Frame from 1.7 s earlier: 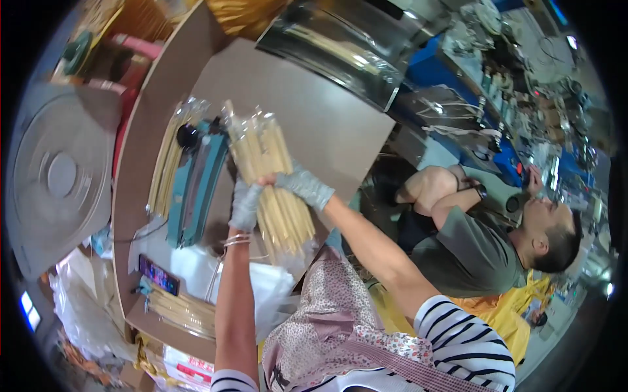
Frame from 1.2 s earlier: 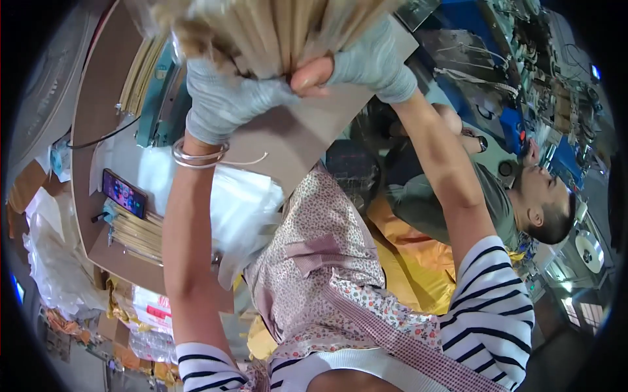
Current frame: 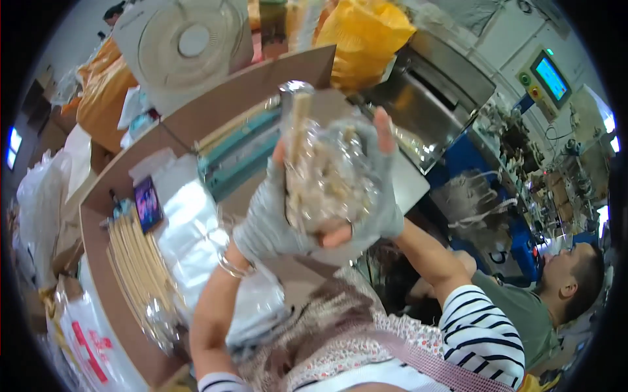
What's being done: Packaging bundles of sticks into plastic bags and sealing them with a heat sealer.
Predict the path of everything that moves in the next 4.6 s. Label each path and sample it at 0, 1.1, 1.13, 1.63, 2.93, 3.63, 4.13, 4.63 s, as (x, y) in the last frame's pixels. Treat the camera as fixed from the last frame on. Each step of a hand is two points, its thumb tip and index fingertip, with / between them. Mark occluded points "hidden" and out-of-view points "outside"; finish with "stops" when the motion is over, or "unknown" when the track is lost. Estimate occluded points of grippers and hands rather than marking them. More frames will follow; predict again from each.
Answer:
bundle of wrapped bamboo sticks: (329, 176) (319, 334) (319, 334) (313, 331) (306, 317) (288, 220) (312, 202) (315, 205)
small handful of wrapped bamboo sticks: (395, 131) (395, 131) (395, 131) (395, 131) (395, 131) (395, 131) (392, 122) (363, 145)
clear plastic bag: hidden (229, 278) (229, 278) (229, 261) (216, 266) stops
left hand: (333, 234)/(286, 134) (228, 302)/(219, 296) (227, 300)/(220, 296) (266, 275)/(266, 274) (254, 318)/(272, 307) (271, 198)/(240, 198) (275, 212)/(246, 211) (276, 209)/(242, 214)
right hand: (331, 248)/(373, 116) (298, 274)/(283, 271) (297, 275)/(279, 269) (280, 272)/(262, 257) (279, 249)/(273, 247) (277, 130)/(282, 129) (397, 135)/(411, 122) (370, 161)/(370, 148)

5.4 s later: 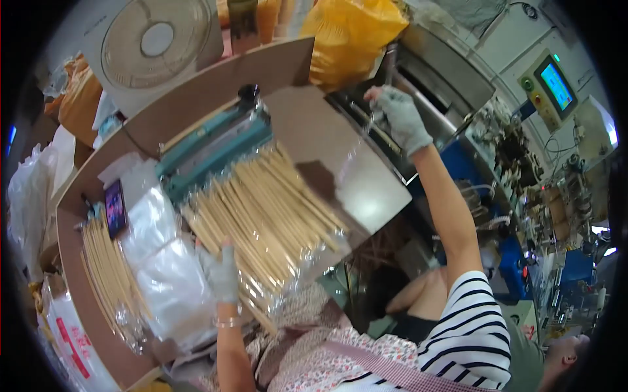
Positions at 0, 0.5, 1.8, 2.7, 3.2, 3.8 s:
bundle of wrapped bamboo sticks: (265, 223) (253, 215) (306, 191) (287, 352) (281, 355) (295, 341)
clear plastic bag: (172, 279) (172, 279) (172, 279) (209, 282) (189, 274) (200, 285)
left hand: (228, 238)/(200, 238) (254, 237)/(207, 224) (324, 260)/(238, 162) (235, 322)/(203, 302) (215, 281)/(214, 289) (176, 290)/(178, 284)
right hand: (376, 89)/(371, 97) (364, 1)/outside (315, 254)/(304, 178) (261, 310)/(257, 296) (229, 312)/(212, 295) (265, 285)/(256, 277)

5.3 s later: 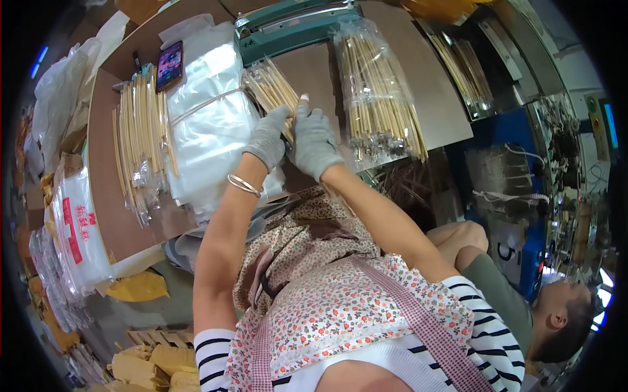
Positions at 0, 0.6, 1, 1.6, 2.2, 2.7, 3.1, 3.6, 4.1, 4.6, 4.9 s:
bundle of wrapped bamboo sticks: (378, 96) (411, 79) (348, 98) (316, 97) (291, 122) (311, 169) (309, 9) (305, 41) (319, 59) (340, 72) (313, 75)
small bunch of wrapped bamboo sticks: (285, 108) (369, 90) (339, 129) hidden hidden hidden hidden hidden hidden hidden hidden
clear plastic bag: (371, 73) (364, 52) (324, 54) (303, 63) (277, 86) (302, 143) outside (301, 7) (321, 20) (328, 40) (305, 40)
left hand: (287, 122)/(291, 119) (367, 91)/(370, 72) (329, 60)/(334, 60) (341, 95)/(342, 92) (268, 140)/(266, 139) (287, 211)/(283, 206) outside outside outside (288, 33)/outside (319, 53)/(295, 37)
right hand: (289, 147)/(312, 101) (400, 111)/(416, 79) (384, 149)/(396, 109) (356, 148)/(369, 104) (320, 103)/(325, 95) (369, 172)/(360, 159) unknown

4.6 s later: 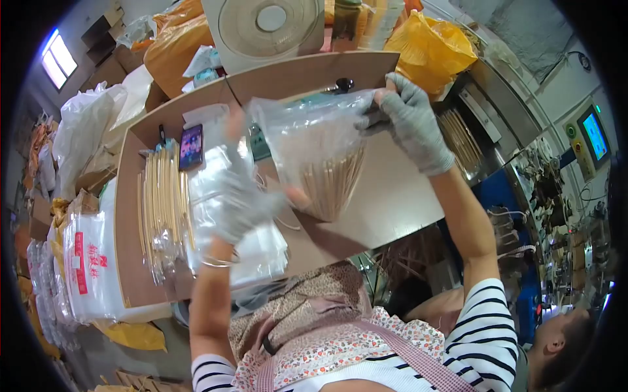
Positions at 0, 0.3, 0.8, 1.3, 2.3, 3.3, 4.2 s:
bundle of wrapped bamboo sticks: (329, 176) (311, 169) (328, 179) (327, 180) (288, 237) (179, 258) hidden
clear plastic bag: (319, 152) (304, 142) (324, 167) (324, 173) (284, 216) (172, 238) hidden
teal heat sealer arm with black knob: (304, 103) (297, 102) (285, 101) (296, 123) hidden hidden (296, 112)
large translucent plastic sack: (239, 302) (239, 302) (239, 302) (239, 302) (239, 302) (210, 317) (240, 345)
left hand: (288, 154)/(257, 118) (313, 159)/(295, 143) (314, 159)/(313, 157) (306, 164)/(303, 163) (202, 283)/(175, 277) (198, 331)/(176, 324) (175, 358)/(170, 350)
right hand: (370, 98)/(378, 105) (357, 57)/(364, 64) (317, 61)/(315, 63) (345, 95)/(341, 97) (309, 234)/(302, 214) (209, 290)/(197, 240) (259, 331)/(242, 322)

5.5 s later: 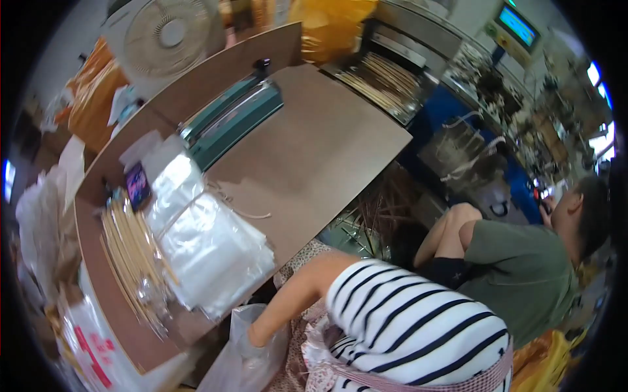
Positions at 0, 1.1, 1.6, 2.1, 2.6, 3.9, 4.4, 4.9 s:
large translucent plastic sack: (245, 358) hidden (208, 358) stops
bundle of wrapped bamboo sticks: (385, 83) (358, 101) (322, 137) (268, 190) (230, 149) (313, 272) (339, 263) (328, 271)
clear plastic bag: (211, 250) (211, 250) (211, 250) (211, 250) (211, 250) (217, 220) (227, 235) (227, 217)
left hand: outside/(197, 382) (280, 135)/(264, 137) (314, 127)/(276, 136) (248, 177)/(246, 180) (281, 213)/(207, 156) (247, 226)/(247, 223) (182, 246)/(188, 242) (256, 230)/(256, 229)
right hand: (243, 379)/(233, 369) (353, 92)/(358, 96) (314, 127)/(329, 109) (248, 177)/(254, 178) (268, 206)/(243, 101) (267, 227)/(250, 227) (291, 213)/(286, 216) (262, 224)/(239, 214)

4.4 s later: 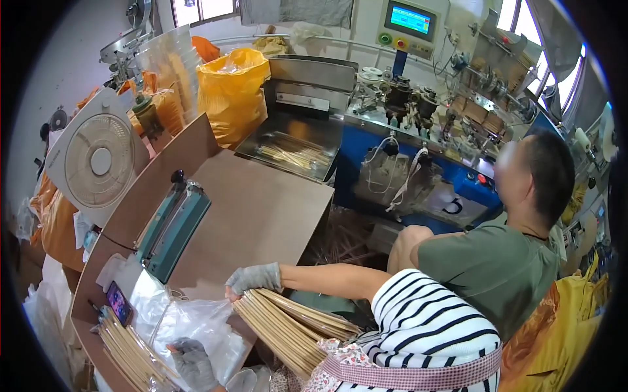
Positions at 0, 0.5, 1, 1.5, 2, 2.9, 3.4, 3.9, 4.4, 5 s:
bundle of wrapped bamboo sticks: (289, 328) (280, 340) (257, 321) (247, 280) (236, 285) (248, 301) (236, 283) (241, 292) (227, 304) (228, 317)
clear plastic bag: (201, 328) (193, 316) (201, 305) (205, 271) (185, 268) (192, 299) (197, 276) (194, 280) (178, 277) (193, 294)
handful of wrapped bamboo sticks: (292, 155) (292, 155) (292, 155) (292, 155) (292, 155) (296, 158) (234, 216) (215, 241) (253, 273) (252, 308)
left hand: (169, 347)/(172, 344) (216, 322)/(216, 321) (241, 321)/(230, 317) (229, 278)/(216, 265) (226, 281)/(222, 272) (212, 309)/(214, 309) (212, 286)/(208, 282) (203, 291)/(207, 291) (214, 277)/(212, 275) (211, 341)/(207, 339)
right hand: (238, 300)/(236, 303) (216, 318)/(198, 314) (229, 310)/(228, 280) (236, 269)/(238, 246) (226, 267)/(228, 260) (289, 162)/(300, 148) (263, 215)/(251, 197) (247, 262)/(236, 239) (284, 285)/(268, 260) (234, 292)/(221, 274)

